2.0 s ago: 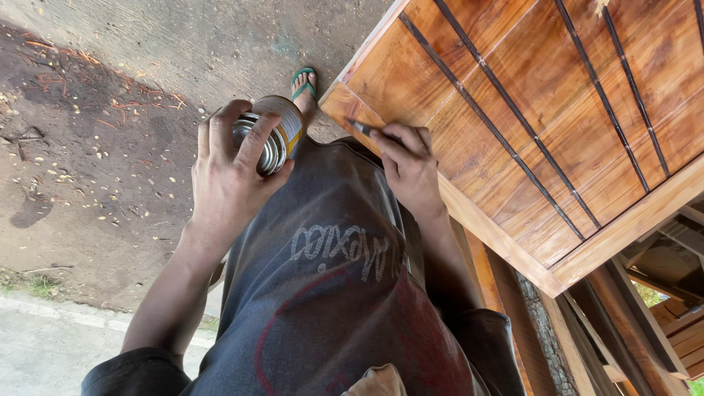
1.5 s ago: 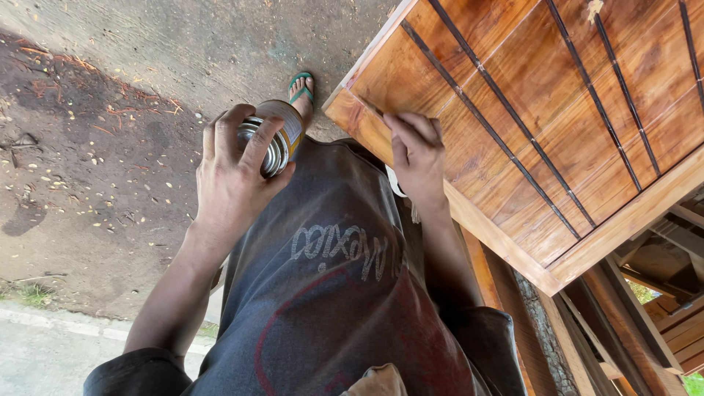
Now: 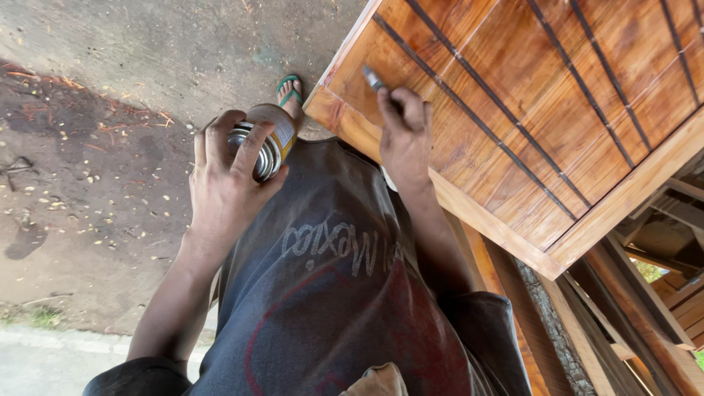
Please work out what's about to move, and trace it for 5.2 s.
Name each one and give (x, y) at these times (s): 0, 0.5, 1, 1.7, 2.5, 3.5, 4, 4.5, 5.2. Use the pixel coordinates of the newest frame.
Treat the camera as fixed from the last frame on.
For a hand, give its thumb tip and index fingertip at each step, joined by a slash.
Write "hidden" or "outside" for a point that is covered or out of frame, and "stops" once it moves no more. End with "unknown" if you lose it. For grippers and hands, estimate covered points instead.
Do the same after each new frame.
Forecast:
small yellow-labelled tin can with lid: (262, 140) (347, 146) (407, 154) (430, 163) (430, 152) (466, 175) (503, 195) (478, 182) (483, 180)
small knife with dark handle: (380, 88) (431, 147) (470, 192) (461, 190) (509, 240) (540, 244) (549, 234) (572, 199) (570, 148)
left hand: (281, 172)/(271, 124) (355, 183)/(361, 142) (401, 193)/(424, 143) (414, 198)/(450, 146) (419, 191)/(470, 143) (456, 190)/(482, 160) (492, 211)/(520, 186) (474, 200)/(498, 183) (485, 186)/(493, 173)
right hand: (392, 116)/(381, 91) (440, 156)/(438, 143) (473, 203)/(484, 188) (463, 202)/(471, 194) (508, 248)/(521, 239) (538, 254)/(546, 243) (550, 240)/(554, 231) (568, 211)/(579, 197) (568, 165)/(574, 154)

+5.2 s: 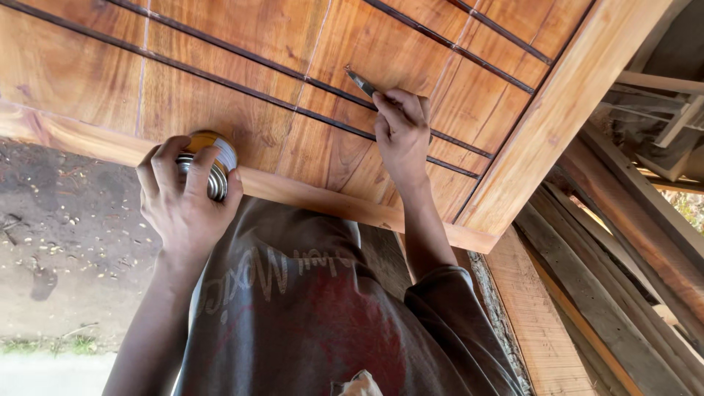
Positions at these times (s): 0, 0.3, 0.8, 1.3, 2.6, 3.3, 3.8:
small yellow-labelled tin can with lid: (207, 164) (209, 157) (208, 163) (210, 164) (223, 166) (329, 156) (337, 153)
small knife with dark handle: (370, 90) (365, 80) (372, 82) (380, 60) (358, 80) (453, 98) (483, 98)
left hand: (229, 169)/(213, 153) (230, 168)/(214, 151) (233, 168)/(215, 148) (234, 168)/(214, 148) (242, 177)/(214, 144) (340, 177)/(340, 144) (343, 171)/(347, 140)
right hand: (382, 114)/(374, 98) (381, 106)/(373, 90) (388, 99)/(379, 86) (396, 83)/(387, 67) (376, 113)/(367, 85) (453, 122)/(461, 93) (481, 117)/(490, 89)

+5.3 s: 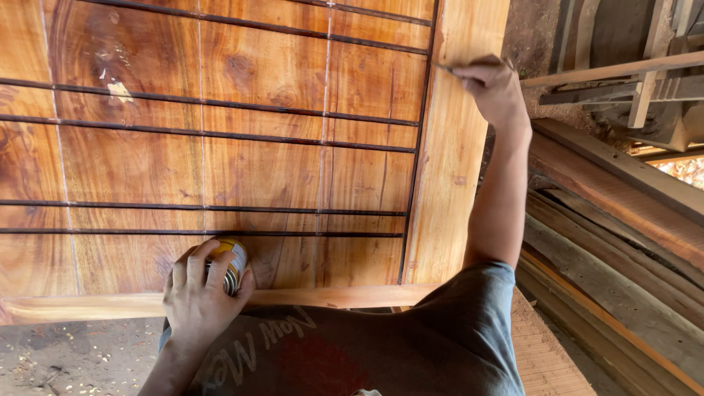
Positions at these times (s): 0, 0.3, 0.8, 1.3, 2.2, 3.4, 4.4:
small knife with dark handle: (458, 72) (477, 61) (455, 96) (456, 91) (460, 75) (460, 169) (301, 195)
right hand: (467, 76)/(460, 73) (477, 60)/(469, 57) (464, 88)/(457, 86) (465, 87)/(460, 79) (469, 86)/(463, 80) (462, 179)/(455, 173) (308, 198)/(303, 186)

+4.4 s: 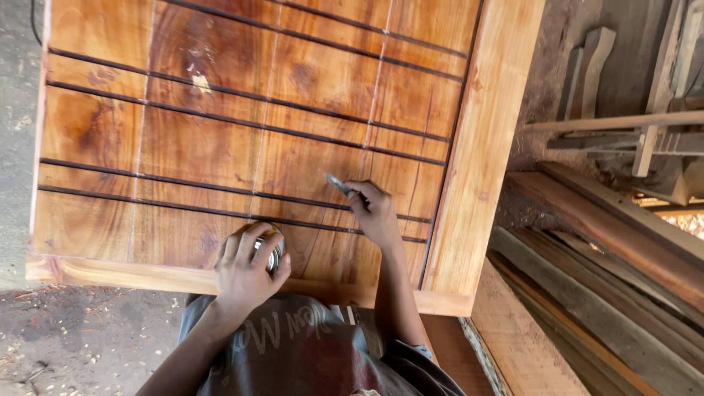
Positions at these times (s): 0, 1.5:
small knife with dark handle: (345, 190) (334, 200)
left hand: (284, 255)/(279, 236) (189, 145)/(155, 113)
right hand: (351, 193)/(348, 182) (338, 207)/(336, 196)

